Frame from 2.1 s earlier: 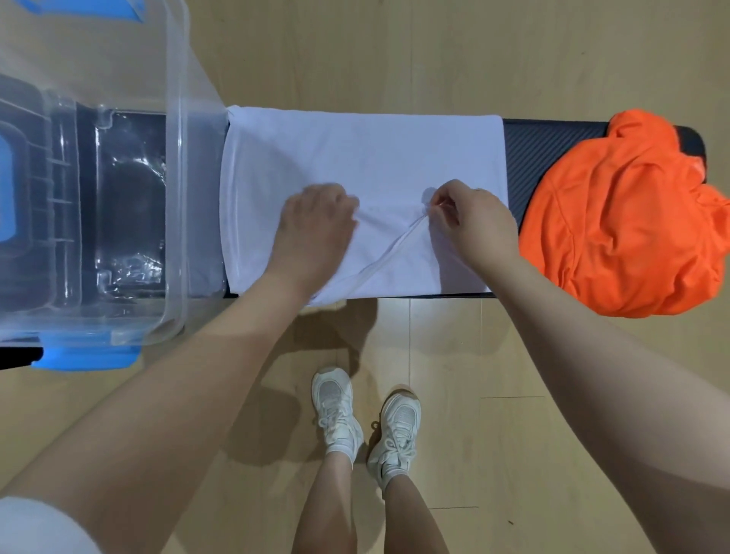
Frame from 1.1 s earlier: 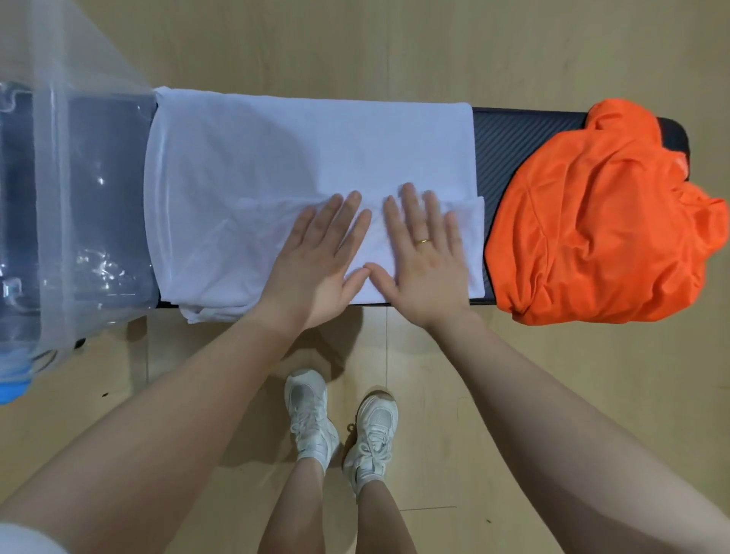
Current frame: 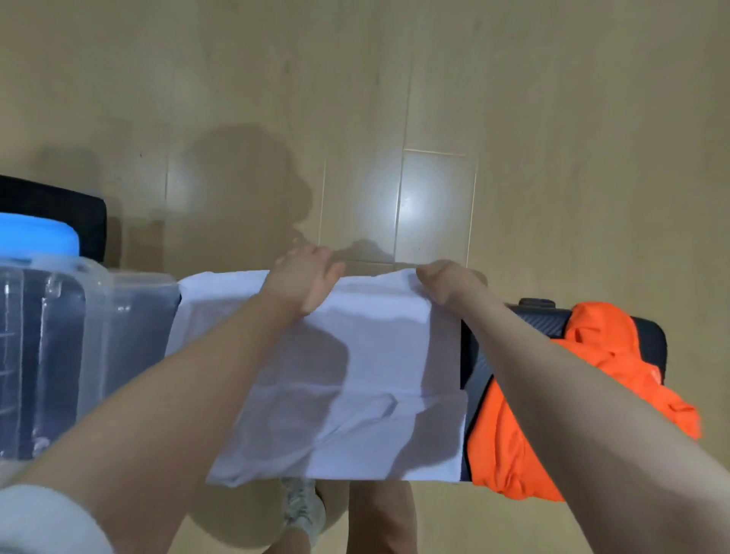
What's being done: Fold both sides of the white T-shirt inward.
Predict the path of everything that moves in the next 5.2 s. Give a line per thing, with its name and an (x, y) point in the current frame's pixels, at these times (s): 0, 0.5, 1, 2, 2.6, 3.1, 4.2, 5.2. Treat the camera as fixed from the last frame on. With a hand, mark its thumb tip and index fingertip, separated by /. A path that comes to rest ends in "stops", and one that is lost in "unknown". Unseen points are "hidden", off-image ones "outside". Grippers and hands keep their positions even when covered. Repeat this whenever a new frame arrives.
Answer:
white T-shirt: (331, 377) (342, 353) (331, 388) (317, 388) (323, 387) (321, 385) (324, 389) (309, 394)
left hand: (337, 261)/(328, 258) (383, 266)/(377, 217) (313, 301)/(298, 312) (251, 365)/(253, 343) (232, 314)/(249, 291) (235, 412)/(241, 386) (211, 358)/(235, 335) (223, 293)/(235, 277)
right hand: (426, 276)/(424, 275) (410, 245)/(412, 238) (442, 319)/(434, 319) (412, 408)/(412, 388) (421, 367)/(419, 354) (428, 414)/(417, 373) (457, 362)/(417, 349) (305, 331)/(283, 309)

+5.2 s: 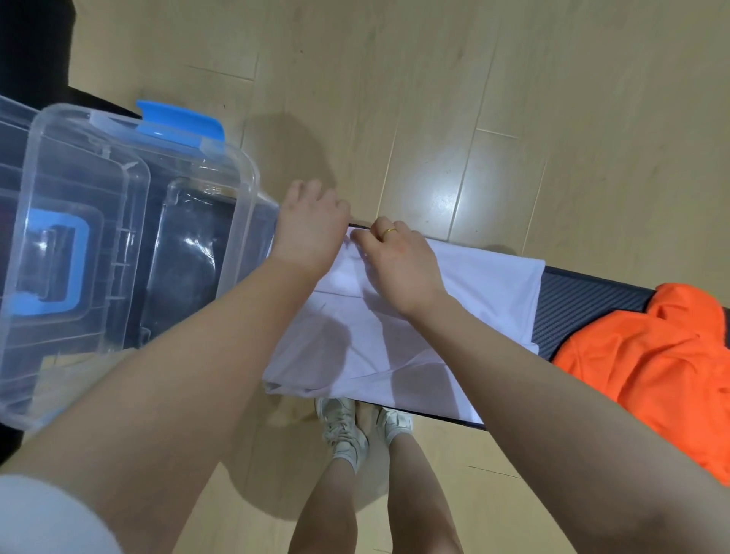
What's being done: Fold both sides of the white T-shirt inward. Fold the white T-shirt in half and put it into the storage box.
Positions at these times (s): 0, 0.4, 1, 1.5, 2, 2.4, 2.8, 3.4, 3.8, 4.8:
white T-shirt: (382, 329) (388, 325) (407, 323) (403, 325) (388, 317) (385, 315) (385, 321) (387, 320) (383, 335) (375, 345)
left hand: (320, 221)/(329, 209) (299, 264)/(307, 238) (390, 285)/(370, 241) (391, 328)/(376, 274) (309, 390)/(308, 381) (321, 401)/(311, 367) (284, 400)/(282, 386) (288, 385)/(291, 365) (269, 380)/(265, 385) (303, 372)/(292, 383)
right hand: (383, 273)/(367, 248) (400, 285)/(392, 254) (451, 306)/(467, 279) (484, 301)/(507, 260) (455, 334)/(459, 335) (369, 378)/(361, 363) (337, 383)/(338, 368) (327, 356)/(333, 341) (324, 375)/(334, 368) (310, 253)/(302, 227)

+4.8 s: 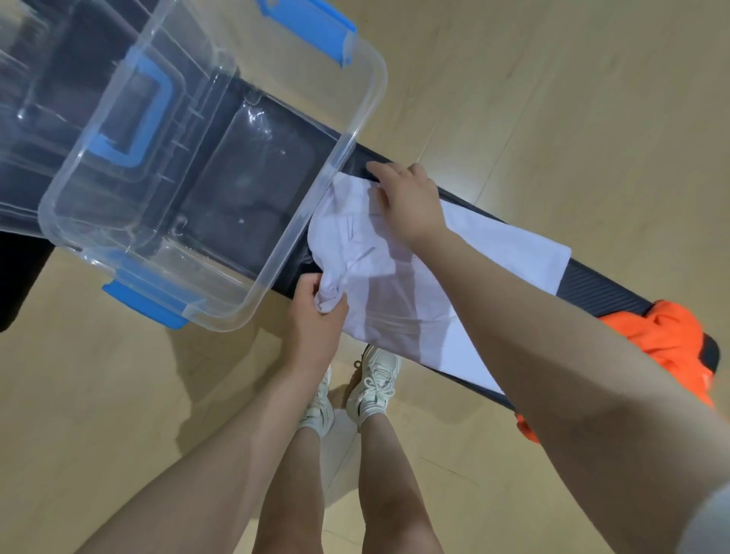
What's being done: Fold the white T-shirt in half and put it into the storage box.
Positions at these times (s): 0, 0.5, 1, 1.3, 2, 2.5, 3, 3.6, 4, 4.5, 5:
white T-shirt: (416, 286) (431, 294) (454, 294) (457, 289) (448, 280) (459, 280) (475, 277) (457, 269) (447, 260) (432, 262) (427, 261)
left hand: (341, 296)/(336, 298) (335, 312)/(352, 293) (394, 363)/(424, 331) (405, 336)/(417, 312) (419, 337)/(398, 281) (452, 400)/(502, 370) (482, 379)/(475, 361) (387, 298)/(382, 314) (402, 282)/(388, 283) (359, 279)/(364, 262) (405, 307)/(374, 260)
right hand: (376, 186)/(371, 163) (411, 198)/(409, 199) (474, 238)/(470, 238) (476, 230)/(473, 218) (430, 250)/(450, 207) (544, 250)/(545, 243) (557, 265)/(561, 267) (497, 203)/(484, 204) (461, 195)/(470, 204) (462, 173)/(470, 182) (411, 282)/(415, 239)

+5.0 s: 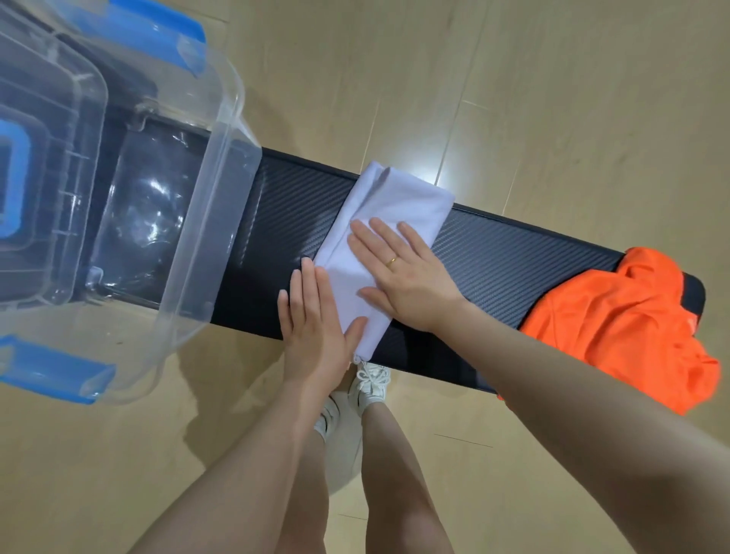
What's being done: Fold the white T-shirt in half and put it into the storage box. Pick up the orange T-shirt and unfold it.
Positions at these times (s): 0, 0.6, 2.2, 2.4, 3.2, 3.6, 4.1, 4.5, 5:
white T-shirt: (365, 263) (366, 261) (206, 215) (194, 204) (191, 208) (176, 239) stops
orange T-shirt: (625, 331) (625, 331) (625, 331) (625, 331) (625, 331) (625, 331) (600, 343) (619, 355) hidden
left hand: (358, 313)/(316, 269) (347, 309)/(283, 280) (144, 292)/(150, 302) (126, 292)/(130, 291) (95, 234)/(132, 236) (306, 185)/(342, 182) (586, 333)/(597, 332) (623, 342)/(622, 327) unknown
right hand: (359, 286)/(355, 238) (400, 201)/(413, 156) (189, 131)/(210, 120) (181, 142)/(197, 109) (143, 154)/(164, 145) (451, 185)/(428, 184) (665, 378)/(666, 352) (655, 370)/(655, 373) unknown

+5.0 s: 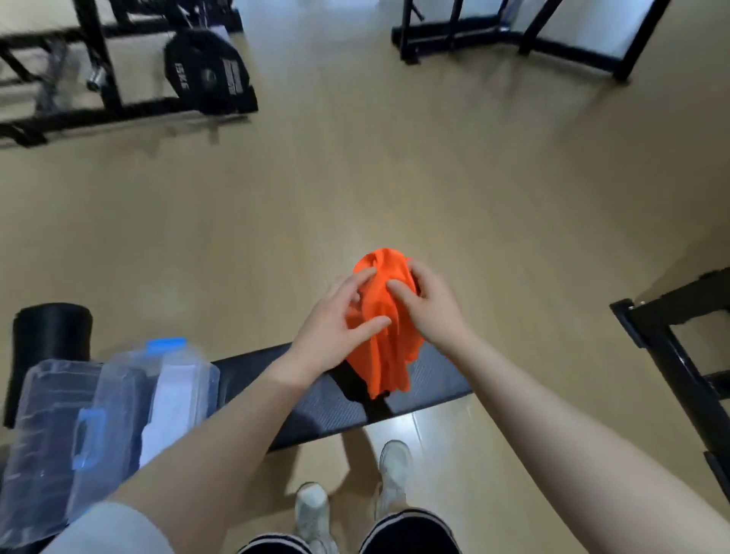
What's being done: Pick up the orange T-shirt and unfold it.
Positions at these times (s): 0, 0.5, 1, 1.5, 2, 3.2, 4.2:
orange T-shirt: (382, 320) (275, 377) (299, 391) (228, 337) (285, 371) (346, 406) outside
left hand: (389, 318)/(381, 269) (222, 355)/(238, 342) (212, 361)/(177, 370) (122, 231)/(141, 253) (232, 284)/(224, 310) (312, 352)/(322, 359) outside
right hand: (387, 280)/(388, 284) (334, 305)/(322, 299) (396, 301)/(389, 289) (301, 299)/(321, 208) (238, 293)/(246, 207) (438, 319)/(440, 320) (533, 546)/outside

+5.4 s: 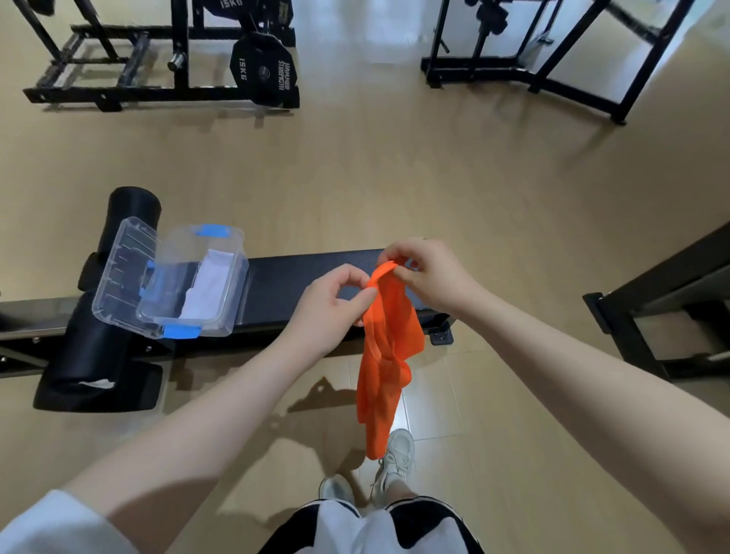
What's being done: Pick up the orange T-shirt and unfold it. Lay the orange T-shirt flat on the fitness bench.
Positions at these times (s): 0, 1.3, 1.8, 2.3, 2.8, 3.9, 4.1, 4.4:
orange T-shirt: (386, 348) (482, 287) (496, 295) (397, 257) (355, 259) (358, 283) (358, 279) (347, 280)
left hand: (373, 289)/(375, 293) (399, 263)/(392, 262) (401, 266)/(399, 266) (349, 206)/(342, 206) (316, 217)/(312, 216) (322, 307)/(316, 310) (312, 302)/(313, 305) (274, 302)/(279, 302)
right hand: (388, 267)/(375, 269) (534, 223)/(517, 235) (548, 247)/(543, 231) (455, 207)/(451, 197) (392, 220)/(390, 210) (414, 300)/(417, 299) (412, 300)/(412, 302) (406, 300)/(408, 301)

